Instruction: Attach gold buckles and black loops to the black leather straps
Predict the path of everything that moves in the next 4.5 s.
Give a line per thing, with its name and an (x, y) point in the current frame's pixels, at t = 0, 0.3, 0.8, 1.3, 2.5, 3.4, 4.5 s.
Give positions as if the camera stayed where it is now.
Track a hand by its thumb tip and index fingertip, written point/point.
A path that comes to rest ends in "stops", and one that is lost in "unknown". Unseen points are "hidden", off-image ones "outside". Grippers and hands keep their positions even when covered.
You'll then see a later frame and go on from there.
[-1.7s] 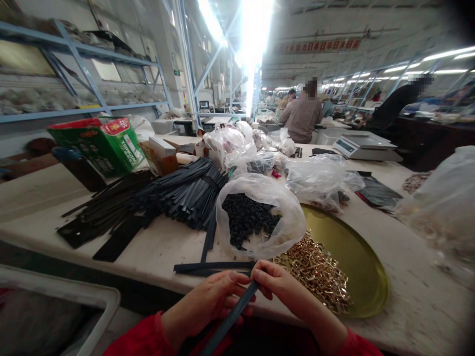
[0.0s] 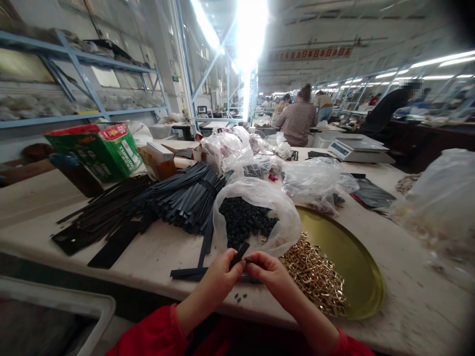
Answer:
black leather strap: (237, 259) (243, 265) (244, 270) (245, 279) (254, 299) (262, 282) (265, 269)
small black loop: (246, 263) (252, 273) (258, 273) (252, 273) (257, 297) hidden hidden
gold buckle: hidden hidden hidden hidden hidden (298, 246) (271, 276)
left hand: (246, 261)/(244, 267) (252, 272)/(249, 280) (245, 277)/(248, 287) (245, 283)/(251, 292) (254, 297)/(254, 284) (264, 287)/(265, 297) (267, 276)/(262, 289)
right hand: (247, 267)/(245, 265) (249, 274)/(250, 275) (258, 278)/(263, 278) (256, 272)/(258, 278) (257, 301)/(259, 301) (299, 254)/(297, 254) (275, 280)/(269, 285)

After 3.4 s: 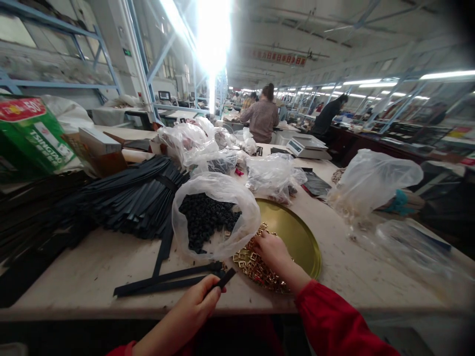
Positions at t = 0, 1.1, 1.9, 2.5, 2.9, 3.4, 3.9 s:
black leather strap: (220, 283) (222, 270) (218, 280) (213, 296) (213, 299) (213, 295) (215, 299)
gold buckle: (258, 238) (227, 276) (221, 286) (222, 287) (218, 294) (213, 299) (214, 305)
left hand: (221, 288)/(223, 297) (223, 277)/(218, 291) (212, 283)/(211, 305) (211, 301)/(213, 315) (212, 307)/(216, 319) (211, 300)/(210, 311) (213, 305)/(210, 315)
right hand: (258, 246)/(257, 246) (230, 280)/(226, 285) (220, 287)/(219, 290) (225, 287)/(224, 283) (219, 292)/(211, 286) (218, 292)/(215, 298) (219, 290)/(220, 298)

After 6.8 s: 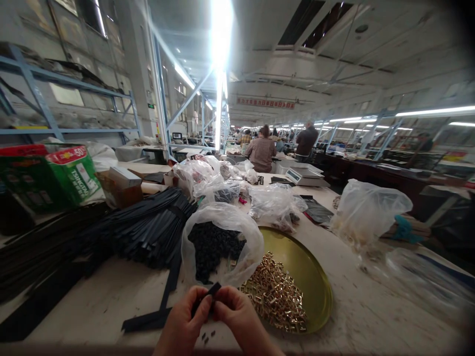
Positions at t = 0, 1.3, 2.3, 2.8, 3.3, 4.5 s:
black leather strap: (203, 300) (205, 305) (218, 320) hidden hidden (216, 353)
small black loop: (213, 300) (221, 312) hidden hidden hidden outside
left hand: (212, 296)/(211, 303) (208, 319)/(208, 332) (222, 328)/(224, 339) unknown
right hand: (210, 306)/(210, 302) (221, 307)/(223, 315) (231, 309)/(218, 313) unknown

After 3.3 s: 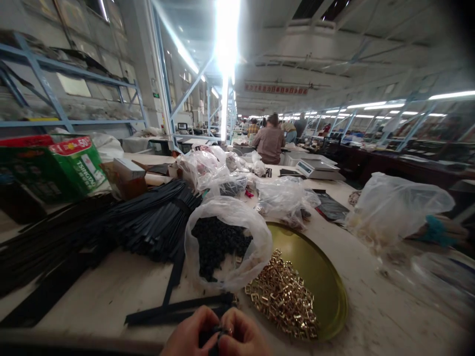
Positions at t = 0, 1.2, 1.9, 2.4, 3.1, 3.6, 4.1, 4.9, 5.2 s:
black leather strap: hidden outside (212, 342) (192, 300) (186, 300) stops
black leather strap: hidden (178, 268) (178, 268) (180, 275) (186, 289) (156, 344) (158, 313) (208, 307) (212, 307)
small black loop: hidden outside (216, 343) hidden hidden hidden hidden hidden hidden

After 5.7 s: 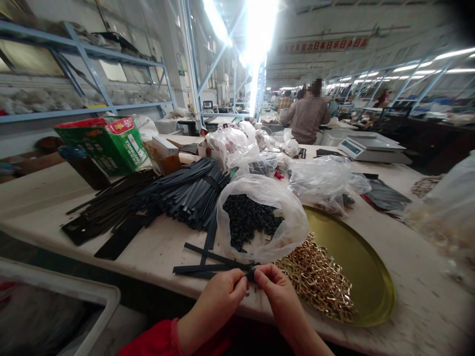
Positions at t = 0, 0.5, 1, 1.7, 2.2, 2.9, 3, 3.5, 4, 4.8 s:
black leather strap: (247, 276) (255, 301) (262, 302) (252, 279) (256, 288) (251, 286) (250, 286) (260, 301) (263, 301) (264, 298)
small black loop: (252, 275) (256, 298) (255, 303) hidden hidden hidden hidden hidden hidden hidden
gold buckle: hidden hidden hidden (298, 267) (263, 294) (262, 294) (260, 297) (261, 294) (257, 297) (256, 297)
left hand: (247, 280)/(246, 294) (254, 302)/(255, 321) (254, 309)/(259, 297) (261, 282)/(259, 289) (262, 289)/(260, 296) (260, 291)/(258, 296) (260, 291)/(258, 296) (261, 300)/(263, 316) (261, 306)/(255, 311) (257, 302)/(251, 307)
right hand: (256, 273)/(258, 278) (258, 303)/(261, 299) (256, 304)/(259, 300) (294, 269)/(295, 275) (260, 302)/(261, 289) (262, 297)/(260, 285) (262, 300)/(260, 289) (266, 294)/(264, 289) (262, 298)/(259, 305) (263, 288)/(263, 299)

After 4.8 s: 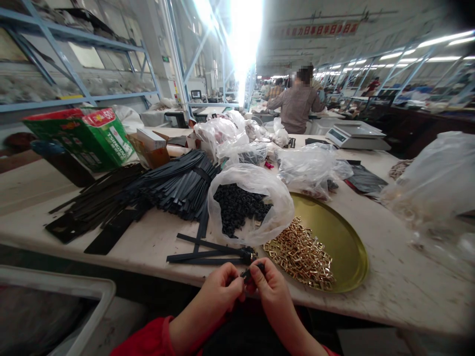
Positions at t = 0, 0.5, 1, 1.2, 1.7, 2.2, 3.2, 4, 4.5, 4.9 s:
black leather strap: (249, 273) (245, 275) (230, 250) (228, 247) (233, 253) (235, 258) (231, 267) (227, 278) (238, 281) (241, 292)
gold buckle: (244, 275) (238, 277) hidden hidden hidden hidden (242, 263) (243, 277) (258, 274) (258, 283)
small black loop: hidden hidden hidden (240, 220) (248, 245) (244, 257) (238, 265) (240, 276) (242, 281) (244, 293)
left hand: (245, 279)/(240, 284) (243, 285)/(234, 289) (234, 248)/(233, 251) (232, 245)/(228, 250) (235, 252)/(233, 259) (239, 261)/(236, 269) (234, 271)/(242, 267) (241, 280)/(238, 282) (243, 284)/(245, 284) (244, 299)/(246, 292)
right hand: (250, 266)/(251, 276) (239, 278)/(244, 280) (244, 224)/(241, 224) (243, 225)/(240, 226) (252, 238)/(253, 251) (248, 250)/(245, 255) (246, 258)/(246, 269) (246, 273)/(251, 280) (244, 273)/(247, 277) (248, 283)/(241, 282)

